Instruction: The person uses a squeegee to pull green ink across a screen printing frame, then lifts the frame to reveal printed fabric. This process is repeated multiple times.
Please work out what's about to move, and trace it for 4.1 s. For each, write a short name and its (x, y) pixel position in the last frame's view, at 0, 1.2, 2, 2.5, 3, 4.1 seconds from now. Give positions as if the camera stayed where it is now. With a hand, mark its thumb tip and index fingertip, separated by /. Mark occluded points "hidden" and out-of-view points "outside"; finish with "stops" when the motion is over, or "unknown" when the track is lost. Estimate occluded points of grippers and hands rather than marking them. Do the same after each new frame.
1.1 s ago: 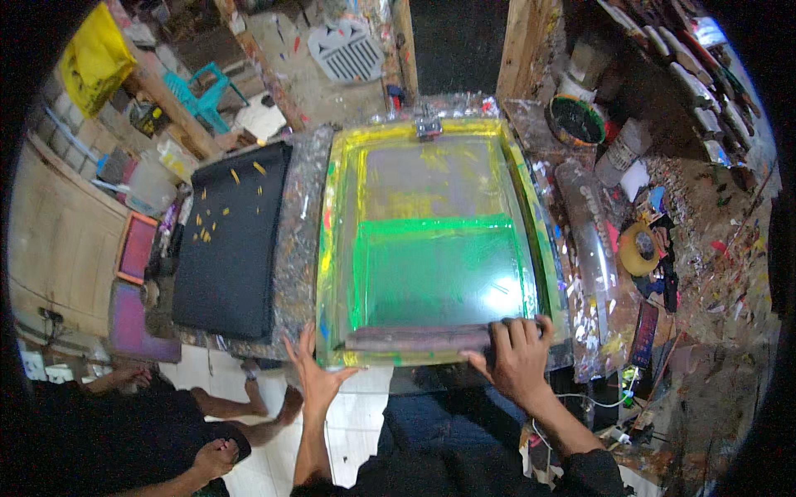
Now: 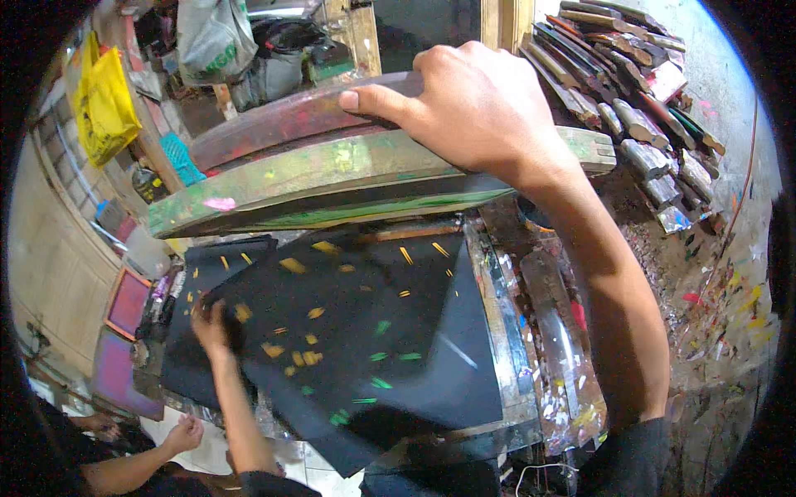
screen printing frame with green and yellow ink: (379, 186) (402, 326) stops
reddish wooden squeegee: (330, 114) (410, 427) (410, 427) (410, 427) (399, 432) (406, 409)
black fabric sheet with printed marks: (342, 335) (111, 411) hidden hidden hidden hidden
left hand: (218, 300)/(208, 290) (353, 453)/(332, 431) (355, 458)/(336, 438) (347, 456)/(337, 436) (351, 467)/(337, 455) (364, 419)/(347, 402)
right hand: (359, 106)/(444, 99) (398, 481)/(407, 458) (394, 463)/(405, 432) (393, 460)/(406, 429) (449, 455)/(453, 428) (470, 403)/(473, 391)

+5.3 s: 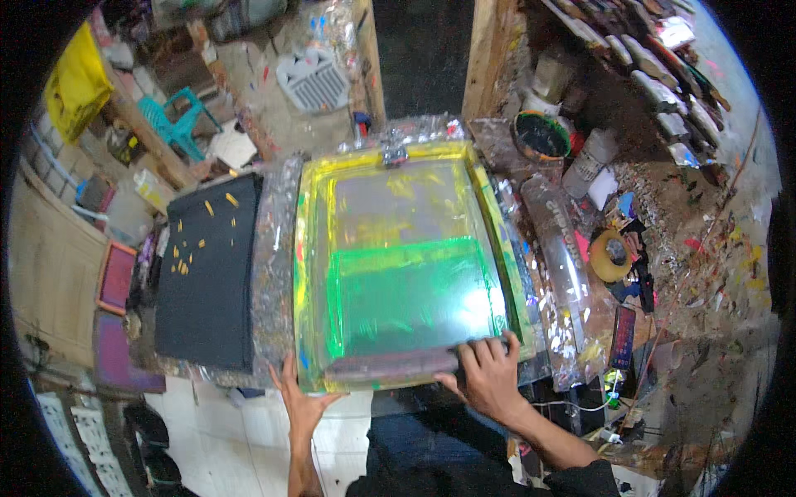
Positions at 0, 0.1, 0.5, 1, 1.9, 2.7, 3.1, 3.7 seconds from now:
screen printing frame with green and yellow ink: (408, 258) (409, 257) (380, 215) (379, 89) (386, 215) (402, 253) stops
reddish wooden squeegee: (413, 363) (411, 368) (352, 187) (332, 13) (372, 270) (414, 364) stops
black fabric sheet with printed marks: hidden hidden (400, 310) (413, 268) (202, 302) (202, 302) (202, 302) hidden
left hand: (347, 395)/(287, 354) (341, 395)/(273, 352) (238, 278)/(228, 268) (327, 189)/(322, 176) (289, 361)/(269, 335) (349, 398)/(333, 379) (349, 399)/(333, 380) (346, 395)/(350, 395)
right hand: (446, 375)/(465, 348) (435, 381)/(466, 354) (412, 206)/(498, 174) outside/(480, 26) (425, 289)/(491, 251) (419, 410)/(433, 386) (414, 413)/(423, 372) (458, 410)/(467, 377)

